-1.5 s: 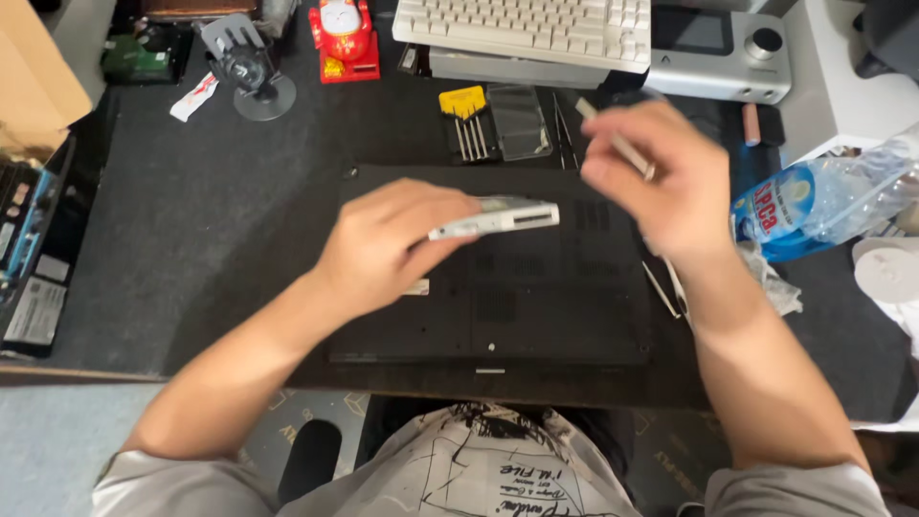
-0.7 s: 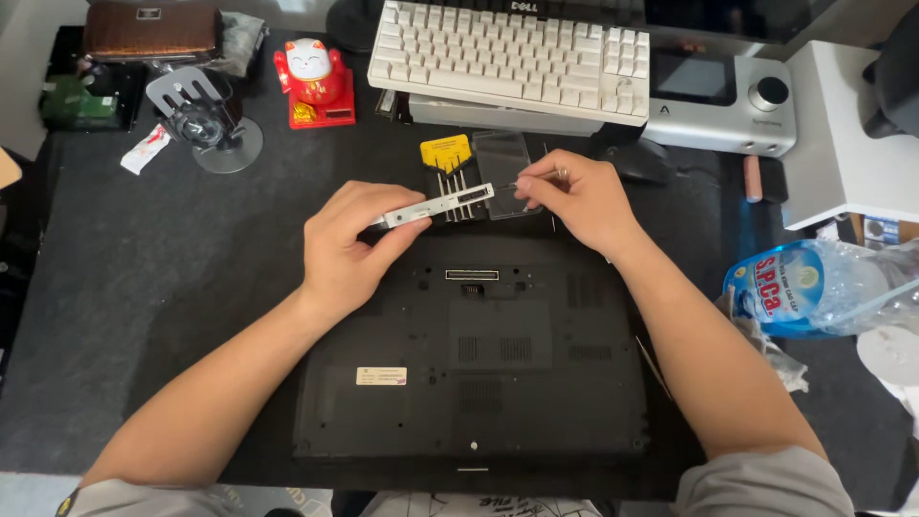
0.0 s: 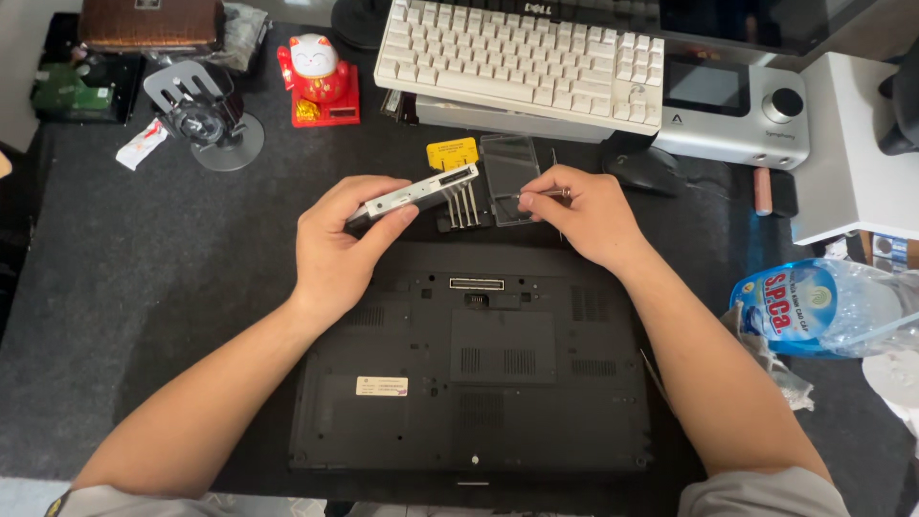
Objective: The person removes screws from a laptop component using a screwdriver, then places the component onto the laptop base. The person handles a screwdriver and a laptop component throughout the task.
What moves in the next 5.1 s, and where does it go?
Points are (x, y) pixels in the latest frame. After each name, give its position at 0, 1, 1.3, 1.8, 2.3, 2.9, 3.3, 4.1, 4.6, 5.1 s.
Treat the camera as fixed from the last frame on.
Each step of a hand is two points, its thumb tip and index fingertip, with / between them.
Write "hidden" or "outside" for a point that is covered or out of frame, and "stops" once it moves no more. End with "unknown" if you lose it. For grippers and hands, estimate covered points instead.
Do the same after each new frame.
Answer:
slim silver optical drive: (419, 192) (422, 195) (422, 195) (423, 198) (423, 199) (424, 199) (425, 199) (423, 202) (424, 203) (427, 229)
silver precision screwdriver: (540, 194) (535, 194) (539, 191) (569, 178) (574, 182) (575, 184) (579, 179) hidden hidden hidden
left hand: (414, 209)/(407, 188) (415, 214)/(410, 192) (413, 213)/(411, 192) (416, 215)/(412, 194) (415, 215)/(413, 193) (415, 216)/(413, 193) (415, 217)/(413, 194) (414, 218)/(410, 196) (415, 219)/(412, 199) (418, 251)/(408, 228)
right hand: (528, 200)/(522, 194) (528, 199)/(521, 193) (528, 197)/(524, 191) (555, 179)/(549, 171) (566, 181)/(558, 176) (566, 180)/(558, 177) (567, 175)/(559, 171) (541, 178)/(542, 176) (549, 183)/(540, 169) (530, 178)/(531, 172)

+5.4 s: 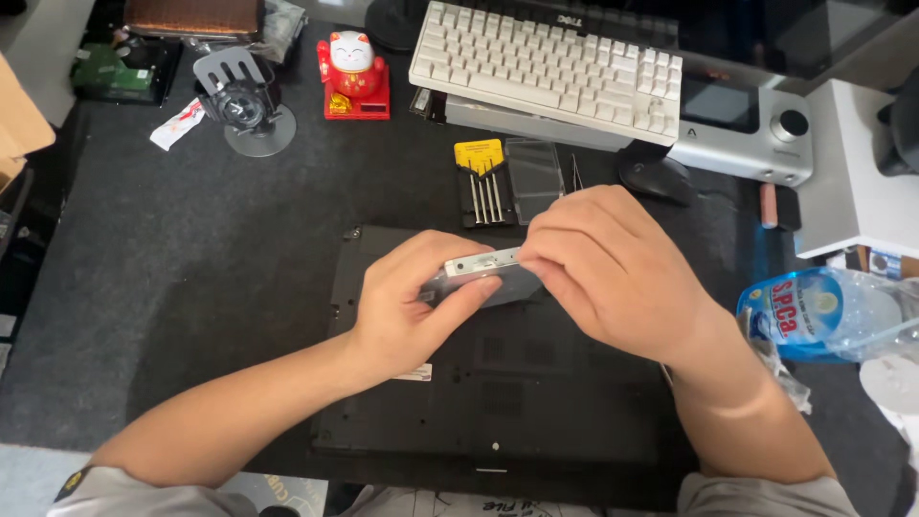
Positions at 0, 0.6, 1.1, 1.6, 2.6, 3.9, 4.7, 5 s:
slim silver optical drive: (495, 267) (490, 269) (488, 275) (489, 275) (492, 277) (503, 290) (503, 291) (508, 282)
left hand: (490, 280)/(490, 265) (493, 282)/(488, 268) (496, 289)/(490, 272) (495, 291)/(488, 272) (496, 293)/(492, 273) (502, 302)/(504, 280) (499, 303)/(499, 285) (494, 302)/(501, 292)
right hand: (531, 254)/(528, 247) (522, 260)/(517, 251) (524, 263)/(517, 265) (527, 259)/(527, 260) (529, 269)/(531, 272) (546, 280)/(532, 281) (538, 278)/(526, 280) (535, 275)/(523, 281)

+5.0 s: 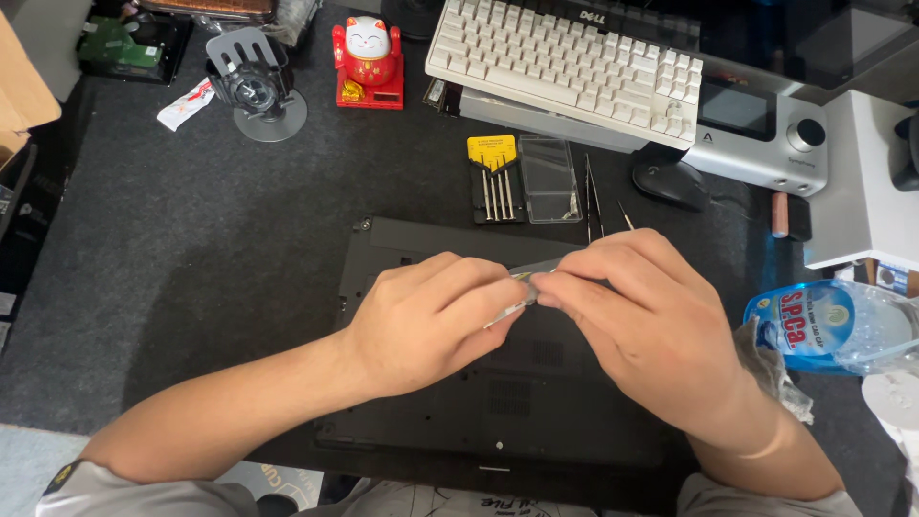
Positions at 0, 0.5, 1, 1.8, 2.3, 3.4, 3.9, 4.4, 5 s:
slim silver optical drive: (526, 283) (525, 277) (524, 278) (522, 272) (514, 281) (504, 278) (500, 280) (490, 291) (476, 294)
silver precision screwdriver: (627, 218) (627, 218) (627, 218) (627, 218) (632, 228) (571, 219) (548, 223) (549, 243) (550, 237)
left hand: (509, 302)/(517, 292) (498, 294)/(521, 294) (495, 293)/(512, 295) (491, 279)/(505, 279) (493, 299)/(505, 293) (479, 288)/(490, 282) (479, 289)/(487, 284) (482, 288)/(489, 281) (482, 288)/(488, 276)
right hand: (555, 277)/(543, 282) (543, 287)/(549, 288) (545, 301)/(545, 282) (748, 234)/(753, 215) (633, 230)/(648, 203) (520, 239)/(522, 260) (505, 242)/(506, 260) (500, 263)/(501, 274) (501, 259)/(499, 272)

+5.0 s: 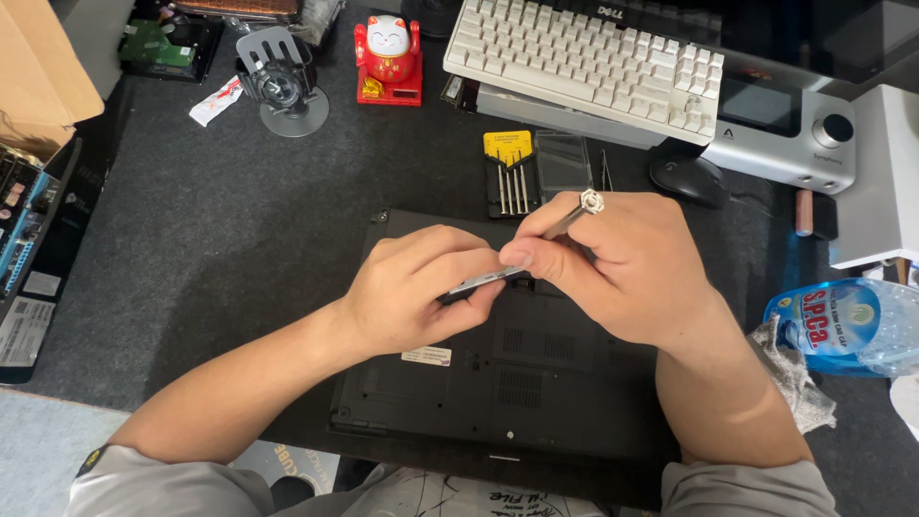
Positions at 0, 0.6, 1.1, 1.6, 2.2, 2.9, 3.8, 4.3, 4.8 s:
slim silver optical drive: (491, 280) (482, 285) (487, 284) (470, 283) (488, 277) stops
silver precision screwdriver: (564, 223) (563, 235) (560, 234) (558, 236) (571, 219) hidden (513, 259) stops
right hand: (516, 243)/(514, 257) (496, 273)/(528, 258) (486, 258)/(532, 270) (486, 260)/(553, 274) (490, 250)/(522, 217) (517, 244)/(591, 244) (591, 224)/(569, 253) (567, 223)/(570, 244) (577, 214)/(595, 253)

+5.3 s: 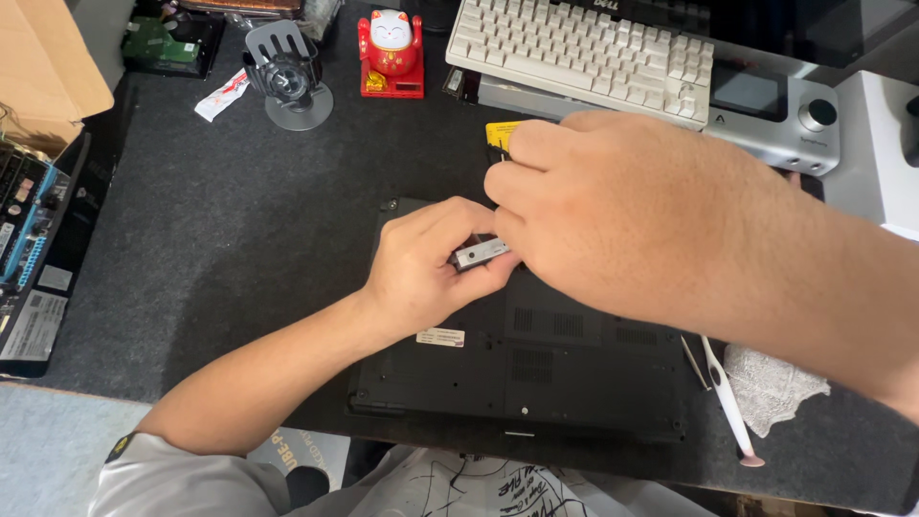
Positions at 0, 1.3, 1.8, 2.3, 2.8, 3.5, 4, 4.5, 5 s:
slim silver optical drive: (488, 251) (480, 245) (486, 255) (484, 256) (485, 255) (484, 257) (485, 258) (488, 261) (498, 270)
silver precision screwdriver: hidden (598, 179) (587, 177) (591, 176) (582, 183) (587, 163) (561, 171) stops
left hand: (515, 250)/(503, 237) (477, 261)/(468, 241) (483, 269)/(475, 253) (480, 267)/(473, 253) (480, 267)/(476, 251) (480, 271)/(475, 254) (482, 272)/(476, 257) (484, 273)/(479, 258) (495, 283)/(491, 267)
right hand: (562, 210)/(598, 252) (579, 180)/(578, 174) (576, 179)/(572, 172) (576, 176)/(572, 172) (573, 181)/(570, 176) (587, 161)/(578, 158) (555, 175)/(549, 171) (549, 180)/(547, 176) (546, 184)/(550, 177)

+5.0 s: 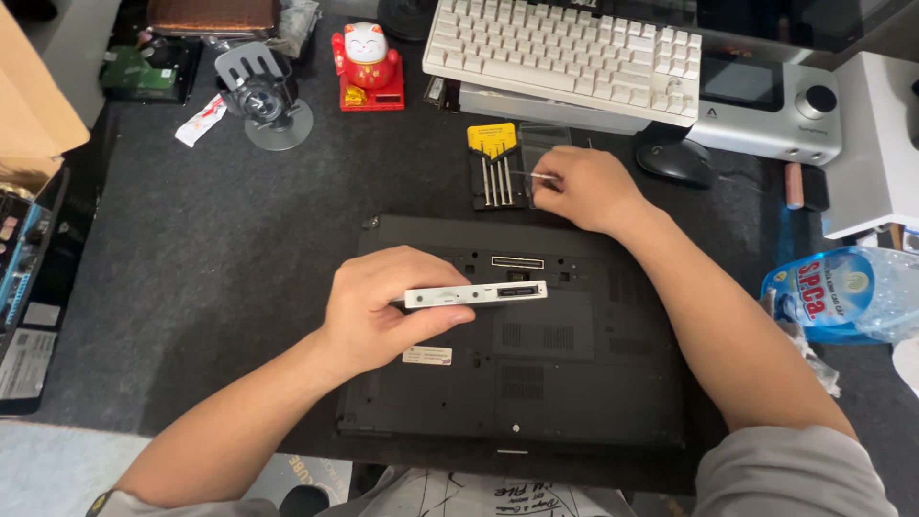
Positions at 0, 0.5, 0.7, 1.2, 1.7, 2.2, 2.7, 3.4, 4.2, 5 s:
slim silver optical drive: (475, 294) (476, 300) (476, 298) (476, 301) (451, 299) (456, 310) stops
silver precision screwdriver: (544, 177) (563, 170) (557, 181) (543, 174) (496, 293) (502, 301) (519, 293) (531, 276) (514, 260) (509, 291)
left hand: (473, 308)/(468, 292) (474, 315)/(467, 296) (472, 315)/(469, 297) (474, 317)/(468, 298) (470, 311)/(454, 292) (469, 313)/(451, 300) stops
right hand: (535, 191)/(539, 184) (554, 191)/(551, 184) (544, 189)/(538, 184) (542, 189)/(541, 180) (493, 284)/(482, 286) (492, 302)/(487, 294) (496, 308)/(494, 297) (499, 293)/(489, 291) (482, 293)/(485, 299) (485, 309)/(474, 301)

